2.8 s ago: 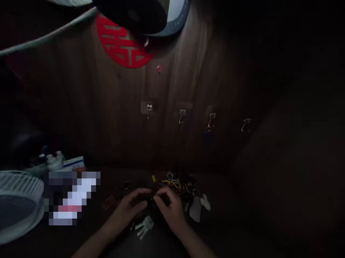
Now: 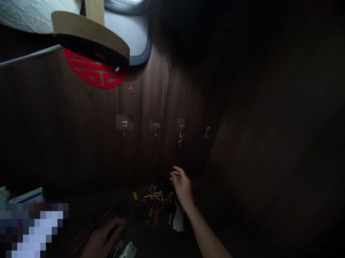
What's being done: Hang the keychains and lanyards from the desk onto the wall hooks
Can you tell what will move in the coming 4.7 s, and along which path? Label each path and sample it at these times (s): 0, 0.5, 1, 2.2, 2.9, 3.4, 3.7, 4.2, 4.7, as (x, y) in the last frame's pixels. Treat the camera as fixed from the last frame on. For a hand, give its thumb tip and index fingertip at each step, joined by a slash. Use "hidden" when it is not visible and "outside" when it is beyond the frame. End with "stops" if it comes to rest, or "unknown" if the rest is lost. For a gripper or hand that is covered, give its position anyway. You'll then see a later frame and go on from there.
keychain with red rectangular tag: (82, 238) (82, 238) hidden (117, 222) (141, 208) (143, 210) (144, 211) (144, 210) (143, 215)
left hand: (124, 227)/(128, 229) (122, 227)/(126, 228) (83, 214)/(89, 209) (120, 213)/(118, 209) (138, 206)/(138, 205) (144, 218)/(144, 203) (142, 217)/(142, 206) (142, 208)/(143, 215) (144, 208)/(145, 226)
right hand: (173, 174)/(173, 167) (149, 210)/(140, 203) (152, 211)/(145, 208) (149, 215)/(141, 213) (147, 208)/(147, 205) (149, 200)/(149, 208) (148, 202)/(152, 214) (147, 207)/(147, 208) (145, 208)/(142, 206)

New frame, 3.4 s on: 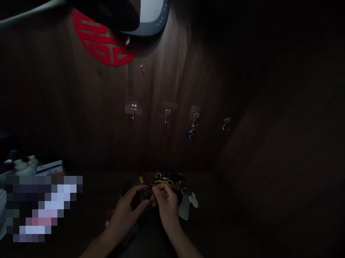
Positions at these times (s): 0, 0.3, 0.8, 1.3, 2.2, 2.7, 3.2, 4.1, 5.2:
keychain with red rectangular tag: (148, 193) (148, 195) (148, 194) (147, 198) (171, 184) (196, 147) (191, 144) (189, 146) (189, 146)
keychain with red square charm: (112, 211) (112, 211) (112, 211) (112, 211) (112, 211) (112, 211) (112, 211) (112, 211) (126, 195)
left hand: (148, 201)/(149, 188) (146, 200)/(147, 190) (146, 192)/(147, 199) (148, 192)/(148, 209) (151, 197)/(152, 197) (152, 202)/(152, 203) (152, 202)/(154, 204) (119, 182)/(122, 181) (127, 187)/(126, 192)
right hand: (154, 186)/(154, 193) (153, 187)/(156, 199) (152, 192)/(152, 193) (150, 192)/(147, 190) (183, 165)/(182, 163) (200, 132)/(200, 131) (192, 132)/(192, 132) (179, 171)/(177, 165) (150, 207)/(143, 208)

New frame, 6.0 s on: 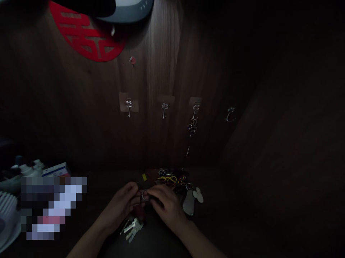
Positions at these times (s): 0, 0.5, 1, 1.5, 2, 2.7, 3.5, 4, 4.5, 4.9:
keychain with red square charm: (141, 204) (144, 202) (148, 197) (149, 196) (155, 192) (185, 166) (198, 141) (193, 139) (189, 141) (189, 141)
left hand: (141, 186)/(137, 190) (144, 191)/(146, 186) (146, 192)/(147, 196) (147, 193)/(148, 199) (150, 198)/(153, 196) (151, 200)/(155, 200) unknown
right hand: (153, 199)/(145, 193) (154, 192)/(158, 193) (152, 191)/(154, 195) (153, 192)/(151, 198) (159, 185)/(158, 191) (196, 155)/(194, 150) (200, 128)/(205, 121) (196, 125)/(198, 118) (192, 139)/(202, 127) (192, 156)/(197, 143)

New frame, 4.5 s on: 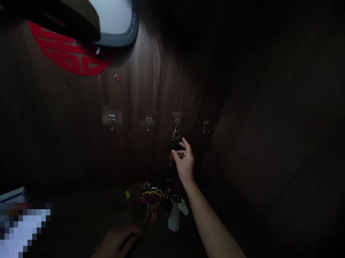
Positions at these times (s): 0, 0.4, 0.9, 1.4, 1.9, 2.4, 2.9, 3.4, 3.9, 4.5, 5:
small yellow tag: (128, 194) (128, 194) (128, 194) (128, 194) (128, 194) (128, 194) (128, 194) (128, 194) (122, 198) (116, 202) (121, 201)
small brass keys: hidden hidden hidden (112, 226) (112, 226) (112, 226) (113, 227) (126, 223) stops
left hand: (138, 238)/(144, 243) (138, 237)/(143, 242) (126, 227)/(134, 226) (107, 209)/(114, 207) (106, 213)/(113, 199) (106, 219)/(114, 202) (115, 212)/(120, 208) (122, 212)/(120, 219) (125, 213)/(127, 201) (115, 206)/(115, 207) (118, 205)/(120, 204)
right hand: (174, 150)/(183, 139) (175, 167)/(179, 154) (160, 190)/(156, 178) (151, 206)/(142, 198) (143, 222)/(135, 222) (143, 223)/(135, 223) (142, 222)/(135, 223) (142, 219)/(134, 222) (141, 219)/(133, 221) (141, 220)/(133, 221) (142, 210)/(133, 209)

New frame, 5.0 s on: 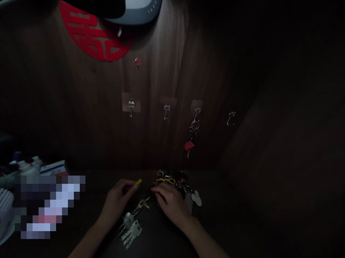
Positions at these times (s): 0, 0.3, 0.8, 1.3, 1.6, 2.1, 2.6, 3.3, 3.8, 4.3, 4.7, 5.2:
small yellow tag: (138, 183) (148, 196) (140, 191) (141, 189) (141, 190) (141, 190) (144, 191) (145, 194) (146, 194) (146, 195) (147, 197) (149, 200)
left hand: (136, 185)/(137, 185) (145, 198)/(145, 199) (142, 190)/(142, 191) (141, 192)/(141, 191) (142, 193)/(142, 192) (139, 193)/(141, 189) (141, 193)/(142, 191) (143, 196)/(145, 194) (143, 196)/(144, 193) (143, 197)/(145, 194) (144, 198)/(146, 196) (145, 204)/(151, 202)
right hand: (157, 193)/(149, 192) (153, 197)/(147, 191) (149, 191)/(143, 190) (165, 172)/(159, 173) (166, 171)/(162, 173) (164, 170)/(160, 171) (151, 191)/(150, 190) (151, 195)/(146, 194) (152, 196)/(146, 197) (151, 197)/(145, 197) (150, 197)/(146, 199) (147, 204)/(151, 201)

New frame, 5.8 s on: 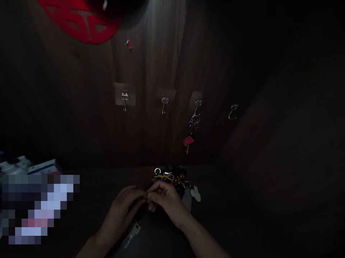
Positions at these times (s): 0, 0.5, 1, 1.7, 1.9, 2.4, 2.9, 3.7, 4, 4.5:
small yellow tag: (146, 196) (146, 196) (147, 196) (133, 182) (126, 178) (125, 178) (136, 186) (141, 190) (141, 191) hidden
left hand: (142, 201)/(146, 196) (143, 200)/(149, 196) (143, 200)/(146, 190) (132, 185)/(132, 178) (127, 180)/(127, 175) (124, 180)/(125, 174) (134, 187)/(135, 184) (137, 195)/(140, 190) (137, 196)/(142, 191) (137, 196)/(144, 192)
right hand: (148, 193)/(150, 194) (147, 192)/(151, 197) (149, 195)/(152, 196) (155, 195)/(148, 192) (158, 192)/(152, 192) (138, 194)/(134, 195) (145, 181)/(145, 183) (141, 188)/(146, 192) stops

